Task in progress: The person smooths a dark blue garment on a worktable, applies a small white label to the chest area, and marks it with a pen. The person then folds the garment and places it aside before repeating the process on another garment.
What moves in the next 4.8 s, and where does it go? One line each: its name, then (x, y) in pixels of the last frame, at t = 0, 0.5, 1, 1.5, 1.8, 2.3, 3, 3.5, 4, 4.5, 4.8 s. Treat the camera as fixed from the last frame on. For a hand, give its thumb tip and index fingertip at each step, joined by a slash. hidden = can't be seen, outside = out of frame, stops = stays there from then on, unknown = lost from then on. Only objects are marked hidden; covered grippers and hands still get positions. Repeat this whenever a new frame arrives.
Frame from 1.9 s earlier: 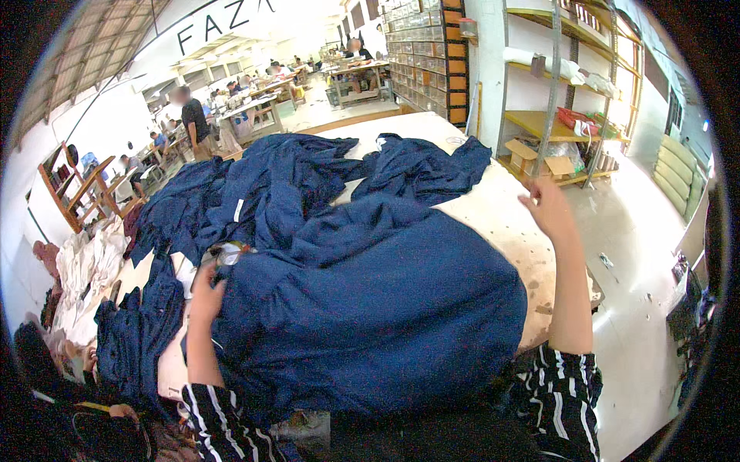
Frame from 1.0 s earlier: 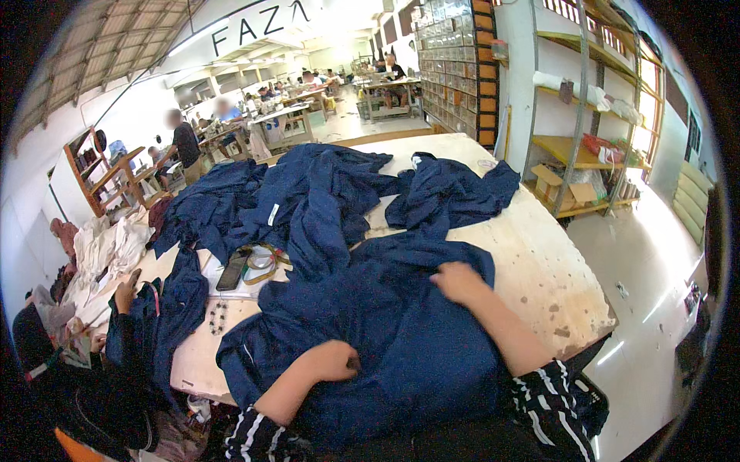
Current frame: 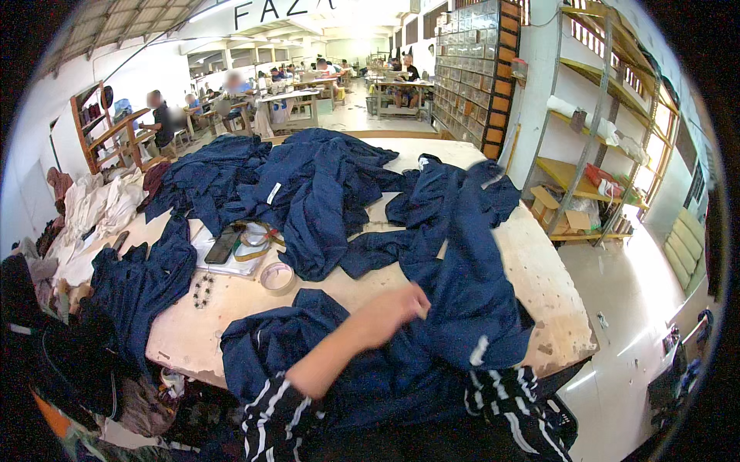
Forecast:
dark blue long-sleeved shirt with white flower embroidery: (422, 346) (439, 328) (375, 325) (398, 353) (393, 370) (432, 381) (459, 302) (467, 326) (472, 331) (425, 317) (432, 319)
left hand: (423, 313)/(424, 308) (452, 360)/(424, 360) (298, 250)/(281, 244) (313, 334)/(300, 318) (354, 299)/(344, 304) (430, 326)/(418, 334) (461, 345)/(441, 347) (471, 381)/(452, 382) (463, 362)/(453, 349) (354, 274)/(355, 269) (293, 292)/(301, 292)
right hand: (461, 342)/(461, 325) (448, 338)/(446, 323) (573, 242)/(575, 235) (500, 270)/(496, 262) (375, 332)/(372, 323) (384, 306)/(377, 292) (461, 346)/(460, 327) (466, 348)/(468, 326) (458, 348)/(460, 322) (413, 338)/(398, 312) (594, 254)/(607, 241)

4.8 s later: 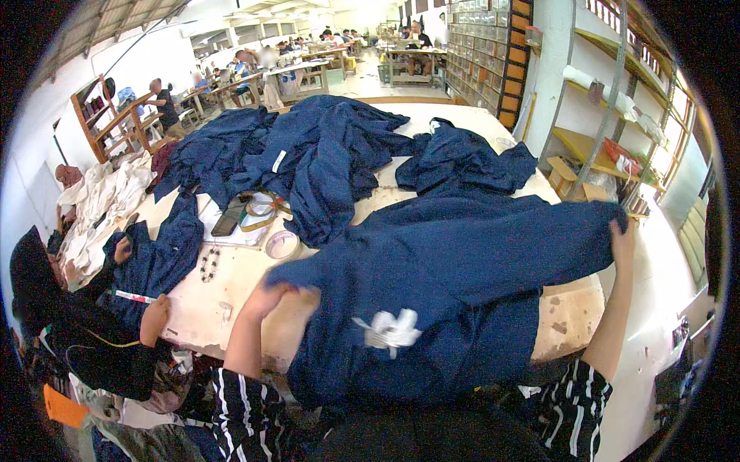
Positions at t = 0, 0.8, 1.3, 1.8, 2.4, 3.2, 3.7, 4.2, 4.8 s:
dark blue long-sleeved shirt with white flower embroidery: (434, 289) (422, 301) (428, 308) (451, 283) (417, 339) (464, 321) (420, 339) (436, 323) (424, 327)
left hand: (290, 264)/(298, 263) (341, 286)/(332, 264) (352, 323)/(343, 315) (329, 324)/(330, 324) (348, 338)/(343, 323) (372, 330)/(365, 309) (346, 372)/(356, 366) (336, 368)/(338, 370) (320, 365)/(317, 373)
right hand: (603, 226)/(616, 213) (450, 260)/(446, 254) (491, 292)/(485, 285) (392, 334)/(387, 326) (399, 308)/(394, 305) (390, 313)/(380, 303) (424, 314)/(419, 296) (434, 289)/(420, 278) (444, 306)/(441, 295)

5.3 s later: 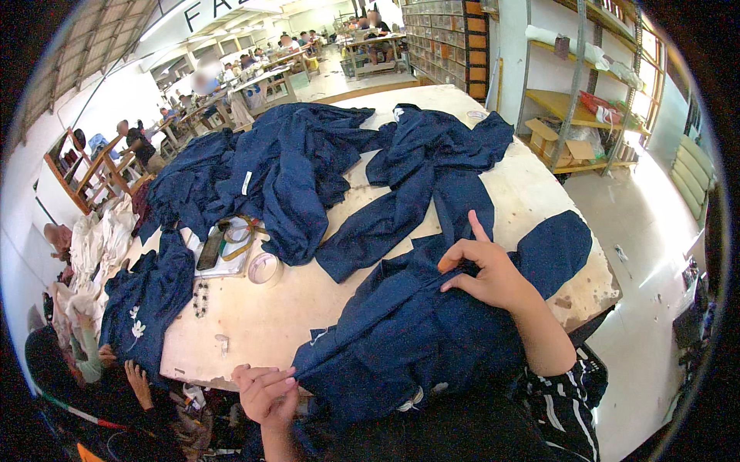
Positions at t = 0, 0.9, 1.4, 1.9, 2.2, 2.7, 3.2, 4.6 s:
dark blue long-sleeved shirt with white flower embroidery: (410, 323) (413, 332) (460, 311) (366, 342) (367, 320) (381, 332) (371, 334) (366, 334)
left hand: (294, 379)/(290, 382) (289, 370)/(287, 374) (352, 352)/(339, 328) (188, 354)/(185, 344) (261, 298)/(260, 285) (295, 295)/(301, 282) (292, 297)/(299, 283) (286, 299)/(293, 286)
right hand: (444, 284)/(441, 275) (439, 295)/(424, 274) (377, 334)/(365, 330) (425, 282)/(416, 279) (494, 191)/(498, 188) (451, 285)/(451, 277) (473, 279)/(474, 268) (547, 242)/(544, 229)

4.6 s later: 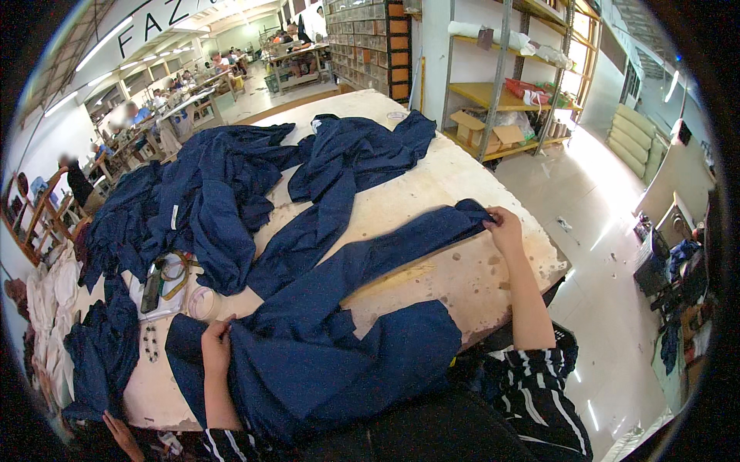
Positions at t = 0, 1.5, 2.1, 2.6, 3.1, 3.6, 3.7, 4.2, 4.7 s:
dark blue long-sleeved shirt with white flower embroidery: (312, 352) (318, 354) (322, 349) (314, 343) (319, 352) (325, 337) stops
right hand: (480, 229)/(476, 217) (497, 240)/(499, 232) (505, 196)/(507, 186) (416, 230)/(420, 209) (429, 327)/(422, 314) (506, 201)/(509, 185) (507, 199)/(511, 193) (420, 300)/(418, 291) (488, 219)/(488, 219)

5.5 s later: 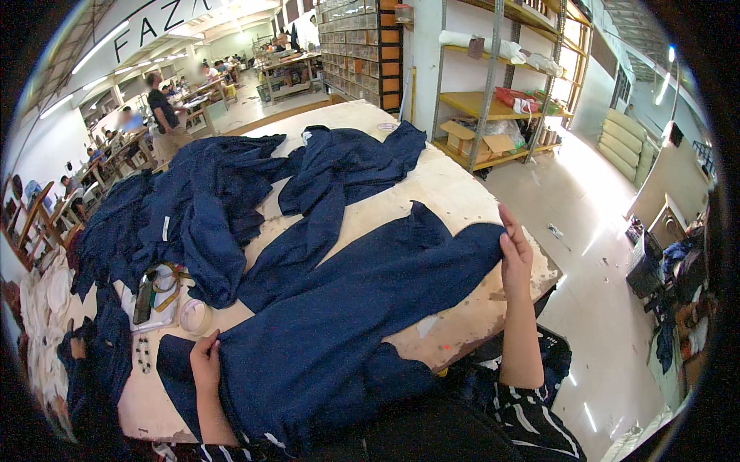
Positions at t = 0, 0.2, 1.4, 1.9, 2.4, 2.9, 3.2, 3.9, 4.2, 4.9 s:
dark blue long-sleeved shirt with white flower embroidery: (318, 346) (311, 350) (310, 360) (327, 362) (330, 365) (325, 370) (326, 368) (332, 369) (326, 352) (344, 356)
left hand: (216, 343)/(216, 331) (215, 345)/(214, 333) (268, 323)/(259, 315) (314, 314)/(304, 320) (316, 324)/(311, 320) (312, 328)/(314, 322) (315, 329)/(309, 313) (317, 327)/(317, 320) (277, 330)/(264, 314) (265, 374)/(250, 355)
right hand: (497, 234)/(490, 226) (395, 190)/(401, 182) (347, 276)/(345, 272) (324, 298)/(323, 289) (324, 307)/(318, 284) (322, 330)/(302, 279) (323, 320)/(315, 258) (319, 318)/(311, 296) (359, 257)/(355, 255) (503, 205)/(506, 200)

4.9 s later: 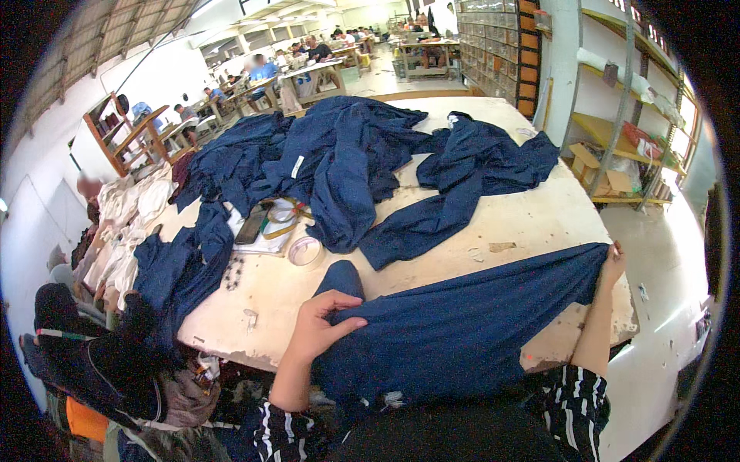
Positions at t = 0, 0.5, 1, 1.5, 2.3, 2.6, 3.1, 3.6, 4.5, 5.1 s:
dark blue long-sleeved shirt with white flower embroidery: (434, 335) (433, 334) (436, 333) (433, 335) (439, 336) (436, 335) (445, 330) (439, 308) (418, 314) (400, 283)
left hand: (362, 324)/(356, 303) (362, 320)/(353, 303) (362, 314)/(356, 303) (367, 308)/(361, 305) (371, 337)/(367, 329) (374, 308)/(370, 303) (376, 313)/(368, 311) (378, 259)/(374, 252) (370, 256)/(368, 250) (367, 254)/(365, 247)
right hand: (611, 243)/(615, 239) (613, 245)/(618, 241) (613, 245)/(617, 242) (612, 245)/(617, 243) (610, 246)/(614, 242) (609, 246)/(613, 243) (617, 249)/(621, 244) (627, 192)/(638, 186) (478, 357)/(463, 329) (377, 328)/(350, 326)

